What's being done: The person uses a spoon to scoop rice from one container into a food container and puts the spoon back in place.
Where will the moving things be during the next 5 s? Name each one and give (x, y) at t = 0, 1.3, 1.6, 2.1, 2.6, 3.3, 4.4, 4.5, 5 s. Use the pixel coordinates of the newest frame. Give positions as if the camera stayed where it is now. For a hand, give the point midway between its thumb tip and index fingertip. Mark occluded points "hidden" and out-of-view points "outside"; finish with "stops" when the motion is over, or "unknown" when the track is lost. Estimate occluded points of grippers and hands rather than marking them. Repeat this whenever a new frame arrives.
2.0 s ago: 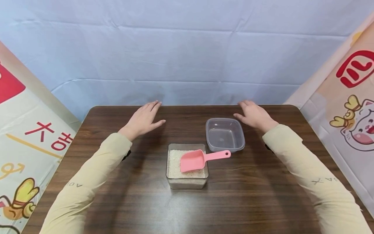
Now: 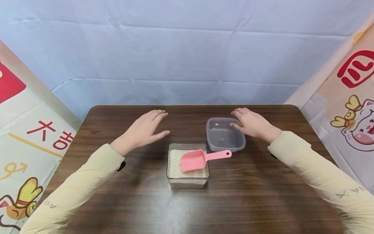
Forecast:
right hand: (236, 120) (235, 121) (232, 122) (230, 124) (227, 125) (222, 131) (218, 138) stops

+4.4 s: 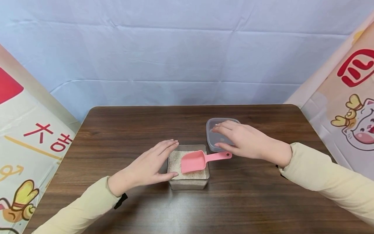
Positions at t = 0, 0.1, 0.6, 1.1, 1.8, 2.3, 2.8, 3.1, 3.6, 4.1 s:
right hand: (219, 139) (219, 139) (218, 141) (217, 145) (216, 147) (214, 149) (212, 153) (211, 156) (213, 158) (215, 160)

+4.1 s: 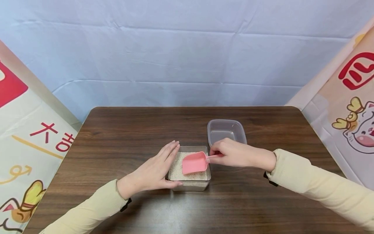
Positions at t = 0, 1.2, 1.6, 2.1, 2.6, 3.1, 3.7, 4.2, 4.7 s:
right hand: (216, 160) (217, 163) (217, 162) (216, 160) (218, 159) (218, 160) (216, 158) (214, 155) (210, 153)

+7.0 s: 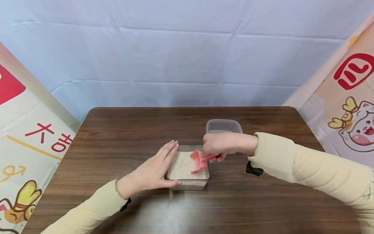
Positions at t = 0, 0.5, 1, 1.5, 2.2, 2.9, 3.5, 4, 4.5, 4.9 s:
right hand: (212, 158) (211, 159) (212, 160) (213, 162) (213, 164) (214, 166) stops

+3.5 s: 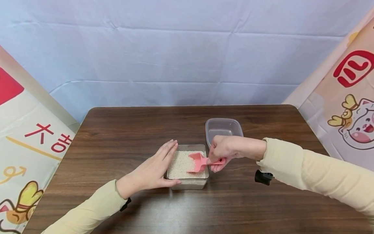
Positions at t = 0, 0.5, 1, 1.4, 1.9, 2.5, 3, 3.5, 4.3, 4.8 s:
pink plastic scoop: (200, 162) (200, 162) (200, 163) (199, 163) (198, 162) (195, 161) (194, 161) (190, 160) stops
right hand: (214, 165) (213, 165) (213, 167) (214, 167) (212, 165) (210, 164) (207, 165) (202, 164) stops

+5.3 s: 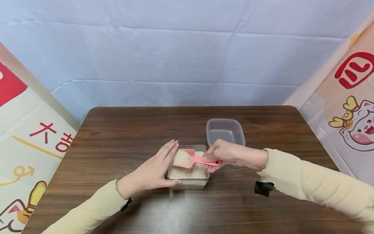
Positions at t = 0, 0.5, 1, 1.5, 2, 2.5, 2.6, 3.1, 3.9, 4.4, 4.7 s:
pink plastic scoop: (191, 159) (194, 159) (196, 160) (199, 161) (202, 161) (205, 157) (205, 155) (208, 150) (211, 141) (215, 136) (218, 135)
right hand: (206, 162) (211, 163) (213, 164) (216, 166) (220, 167) (223, 164) (223, 163) (225, 158) (227, 150) (231, 145) (234, 144)

